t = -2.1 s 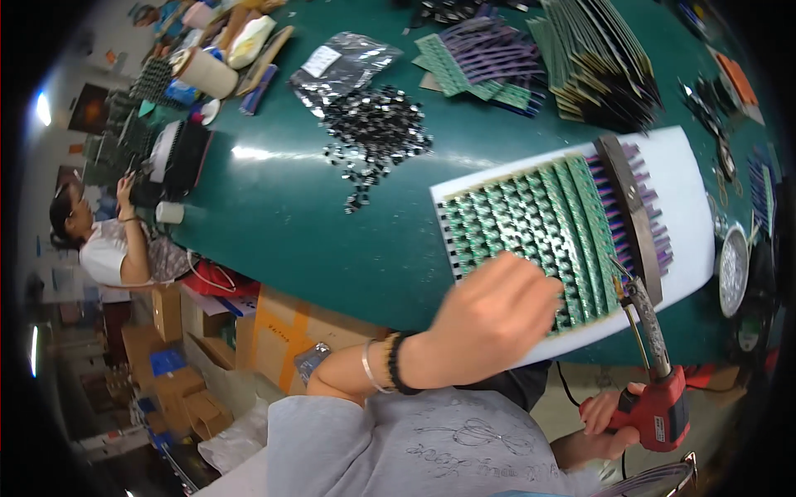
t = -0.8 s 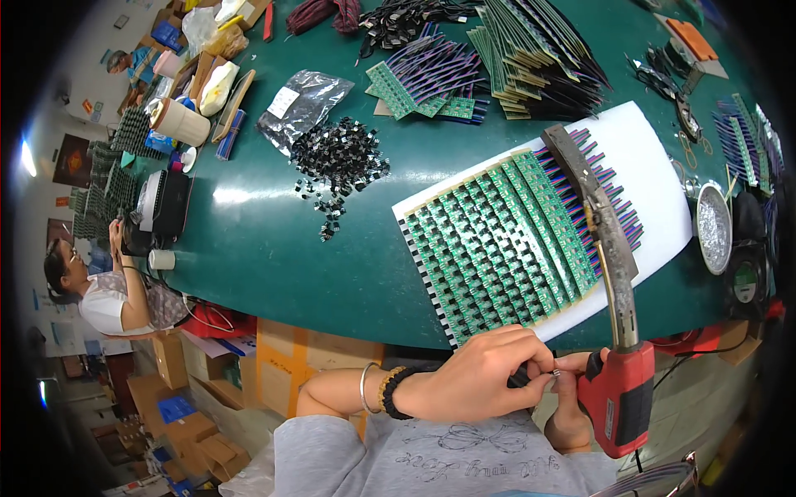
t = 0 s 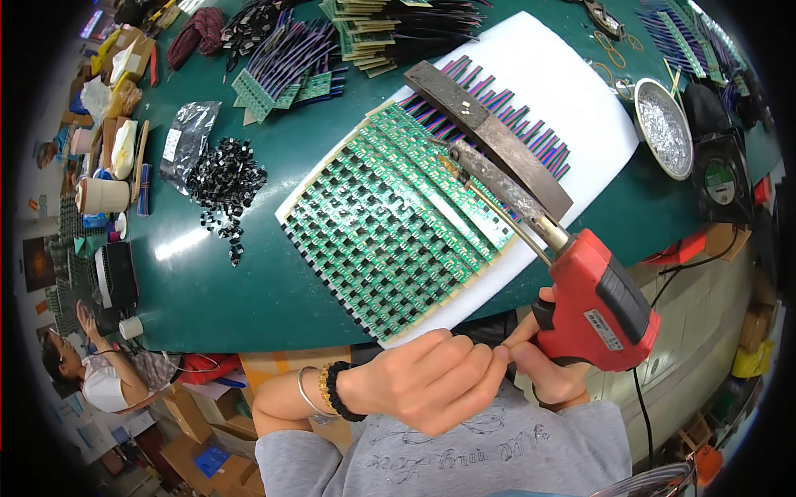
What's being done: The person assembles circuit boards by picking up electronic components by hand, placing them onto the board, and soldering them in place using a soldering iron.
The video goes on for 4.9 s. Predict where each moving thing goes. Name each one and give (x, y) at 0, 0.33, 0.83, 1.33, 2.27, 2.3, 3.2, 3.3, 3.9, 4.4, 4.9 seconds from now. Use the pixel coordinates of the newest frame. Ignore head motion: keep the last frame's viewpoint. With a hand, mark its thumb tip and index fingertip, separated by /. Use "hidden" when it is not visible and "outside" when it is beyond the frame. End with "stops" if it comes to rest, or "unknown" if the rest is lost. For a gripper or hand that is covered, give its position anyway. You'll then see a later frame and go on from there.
red soldering gun: (577, 261) (612, 306) (612, 361) (594, 351) (602, 359) (604, 359) (707, 238) (698, 236) (680, 254) (661, 268) (582, 287)
small black electronic component: (469, 287) (455, 263) (456, 263) (455, 261) (455, 262) (456, 261) hidden hidden hidden hidden hidden
left hand: (471, 365)/(496, 349) (441, 274)/(445, 265) (445, 276)/(446, 268) (442, 273)/(444, 271) (438, 272)/(442, 265) (440, 271)/(442, 268) (364, 259)/(347, 249) (285, 235)/(272, 229) (258, 198)/(253, 195) (250, 203)/(246, 205) (490, 350)/(500, 339)
right hand: (514, 346)/(533, 289) (560, 381)/(570, 302) (596, 419)/(583, 389) (584, 416)/(576, 367) (583, 422)/(583, 362) (582, 420)/(582, 364) (682, 274)/(685, 246) (676, 277)/(678, 245) (654, 306)/(658, 259) (625, 321)/(632, 268) (505, 343)/(533, 284)

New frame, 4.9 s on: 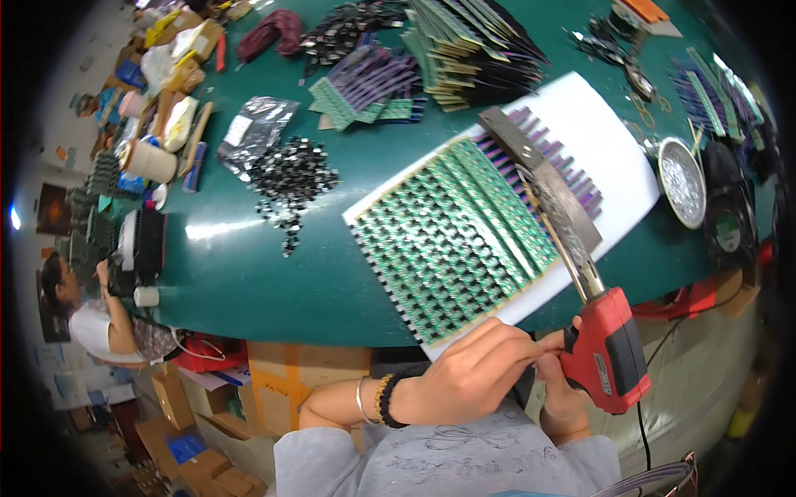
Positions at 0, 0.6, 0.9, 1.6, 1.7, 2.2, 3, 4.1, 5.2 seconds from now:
red soldering gun: (601, 313) (590, 306) (641, 360) (605, 386) (603, 386) (606, 387) (626, 396) (579, 264) (530, 195)
small black electronic component: hidden (532, 346) (501, 292) (504, 289) (504, 290) (504, 289) (505, 290) hidden hidden
left hand: (521, 361)/(533, 348) (508, 354)/(519, 339) (489, 299)/(498, 288) (492, 299)/(499, 290) (492, 299)/(500, 290) (490, 300)/(497, 293) (493, 296)/(497, 294) (307, 245)/(306, 244) (471, 292)/(472, 280)
right hand: (530, 361)/(559, 308) (536, 364)/(563, 308) (580, 401)/(586, 399) (590, 441)/(591, 393) (589, 441)/(590, 393) (591, 440)/(588, 394) (581, 421)/(587, 414) (568, 320)/(590, 294) (485, 290)/(504, 227)

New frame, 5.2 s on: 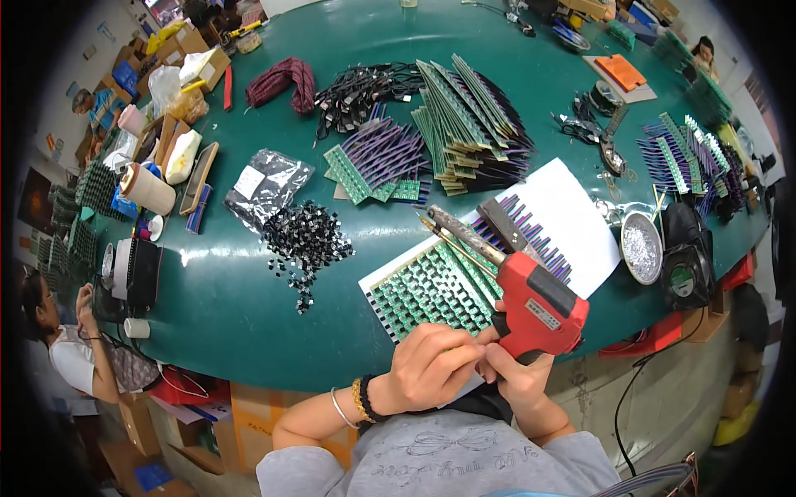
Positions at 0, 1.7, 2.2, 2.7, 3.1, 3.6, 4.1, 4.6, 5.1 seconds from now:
red soldering gun: (519, 275) (556, 339) (562, 349) (569, 340) (568, 326) (581, 316) (577, 319) (576, 316) (556, 328)
left hand: (471, 350)/(477, 344) (431, 268)/(436, 256) (432, 267)/(436, 255) (432, 267)/(436, 255) (429, 265)/(431, 256) (334, 265)/(335, 252) (346, 259)/(347, 247) (353, 251)/(355, 248) (509, 371)/(502, 364)
right hand: (481, 348)/(496, 299) (574, 376)/(546, 378) (559, 391)/(549, 395) (582, 379)/(553, 389) (575, 393)/(538, 346) (589, 367)/(564, 328) (577, 374)/(557, 330) (557, 368)/(555, 328) (510, 379)/(514, 360)

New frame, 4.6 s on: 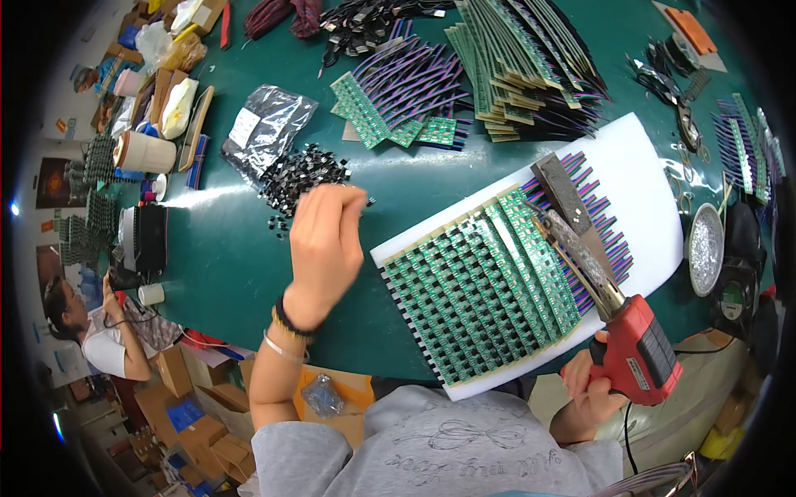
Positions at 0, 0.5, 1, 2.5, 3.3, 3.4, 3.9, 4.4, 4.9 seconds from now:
red soldering gun: (626, 322) (600, 332) (593, 318) (598, 355) (610, 353) (612, 348) (630, 323) (629, 320) (605, 327)
left hand: (365, 207)/(368, 205) (536, 385)/(531, 377) (515, 394)/(539, 366) (470, 240)/(475, 232) (471, 239)/(475, 234) (471, 238)/(475, 234) (482, 237)/(478, 235) (366, 208)/(365, 201) (509, 398)/(537, 368)
right hand: (589, 381)/(598, 327) (537, 380)/(546, 361) (542, 382)/(558, 343) (571, 405)/(578, 409) (563, 410)/(577, 400) (576, 405)/(583, 397) (617, 394)/(603, 325) (617, 389)/(599, 323) (534, 386)/(559, 335)

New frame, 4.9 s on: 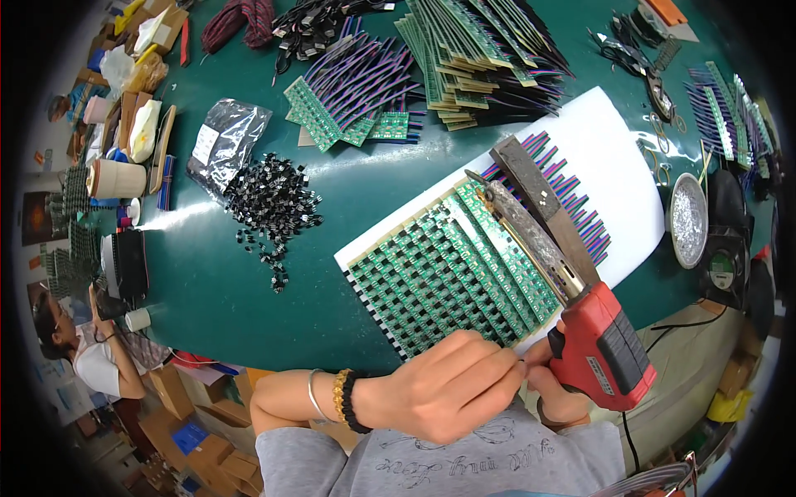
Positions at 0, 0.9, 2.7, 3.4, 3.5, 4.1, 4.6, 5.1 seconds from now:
red soldering gun: (588, 311) (604, 320) (587, 354) (625, 313) (623, 310) (618, 316) (583, 328) (596, 312)
left hand: (490, 393)/(515, 360) (460, 289)/(472, 282) (443, 242)/(447, 237) (374, 230)/(370, 223) (355, 230)/(350, 221) (328, 235)/(327, 231) (497, 381)/(519, 361) (478, 326)/(494, 310)
right hand: (519, 377)/(539, 323) (547, 379)/(564, 324) (549, 425)/(562, 381) (617, 380)/(599, 313) (616, 379)/(597, 312) (581, 377)/(584, 322) (513, 378)/(520, 369) (546, 369)/(567, 327)

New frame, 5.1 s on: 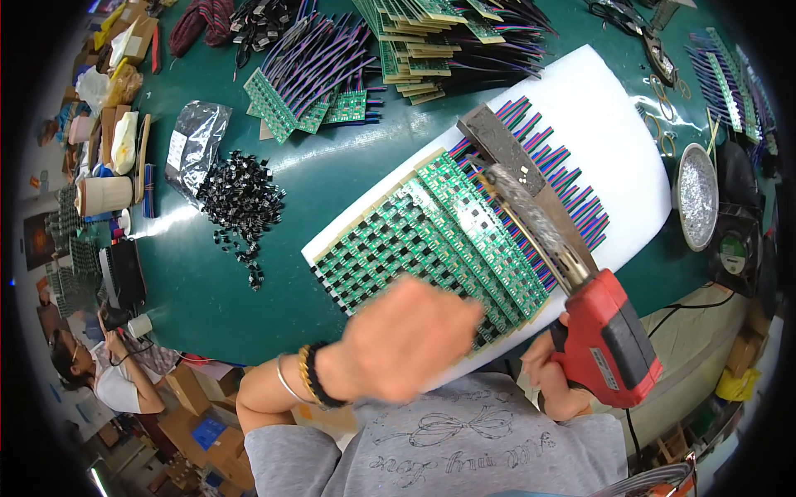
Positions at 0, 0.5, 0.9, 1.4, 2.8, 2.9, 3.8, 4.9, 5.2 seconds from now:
red soldering gun: (593, 299) (614, 339) (581, 337) (598, 346) (613, 312) (614, 313) (578, 316) (580, 344) (581, 353)
small black electronic component: hidden hidden hidden hidden (290, 187) hidden hidden (443, 242) (441, 241)
left hand: (455, 322)/(470, 305) (418, 239)/(424, 231) (419, 244)/(425, 232) unknown
right hand: (538, 362)/(561, 318) (593, 420)/(571, 335) (563, 417)/(556, 374) (569, 416)/(567, 392) (597, 384)/(585, 309) (600, 388)/(584, 313) (520, 360)/(513, 360) (558, 421)/(559, 363) (559, 426)/(559, 372)

